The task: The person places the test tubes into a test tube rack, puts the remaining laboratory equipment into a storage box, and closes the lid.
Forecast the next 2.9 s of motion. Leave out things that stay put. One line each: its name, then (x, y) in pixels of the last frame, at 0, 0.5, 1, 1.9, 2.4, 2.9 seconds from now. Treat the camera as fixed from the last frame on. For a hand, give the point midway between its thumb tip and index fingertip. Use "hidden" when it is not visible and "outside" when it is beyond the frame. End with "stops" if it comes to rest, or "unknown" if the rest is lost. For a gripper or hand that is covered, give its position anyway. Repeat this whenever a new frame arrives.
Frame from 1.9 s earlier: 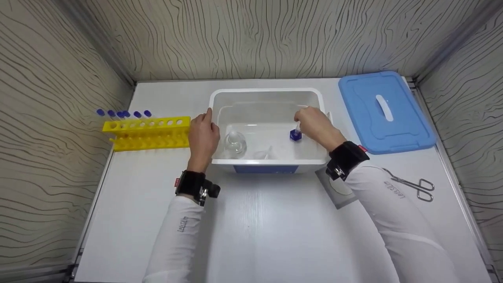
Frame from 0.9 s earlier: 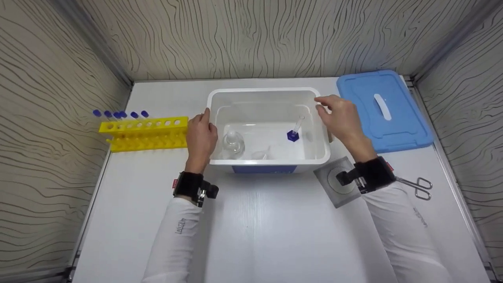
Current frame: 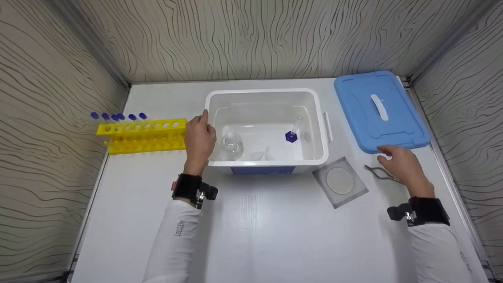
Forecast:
metal crucible tongs: (391, 177) (393, 175) (394, 176) (395, 162) (386, 140) (361, 113)
right hand: (384, 159) (396, 179) (398, 183) (400, 170) (392, 146) (370, 121)

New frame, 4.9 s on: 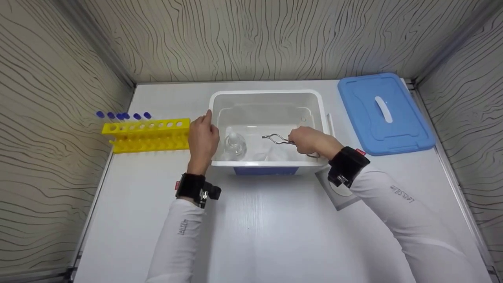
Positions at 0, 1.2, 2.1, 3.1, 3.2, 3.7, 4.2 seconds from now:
metal crucible tongs: (289, 142) (276, 148) stops
right hand: (305, 155) (300, 153) (350, 124) (354, 174) (353, 176) (350, 180) (354, 175)

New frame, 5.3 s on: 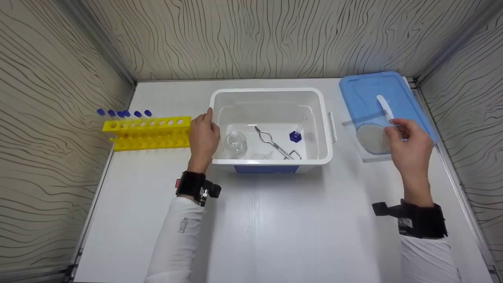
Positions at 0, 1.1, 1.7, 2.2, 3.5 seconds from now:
square wire gauze with white center: (373, 138) (298, 117) (287, 138) (276, 142) (268, 143)
right hand: (394, 130) (310, 111) (290, 133) (279, 143) (287, 128)

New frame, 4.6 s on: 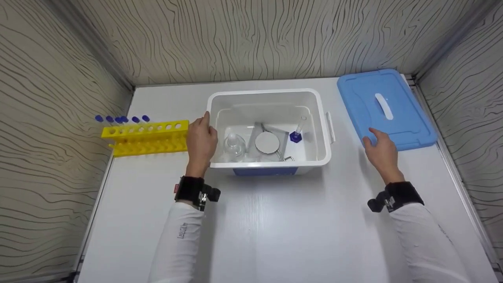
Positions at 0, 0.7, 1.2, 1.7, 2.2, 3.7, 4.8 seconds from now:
blue box lid with white handle: (385, 109) (384, 113) (379, 125) (376, 138) (376, 143) (377, 149) (396, 111)

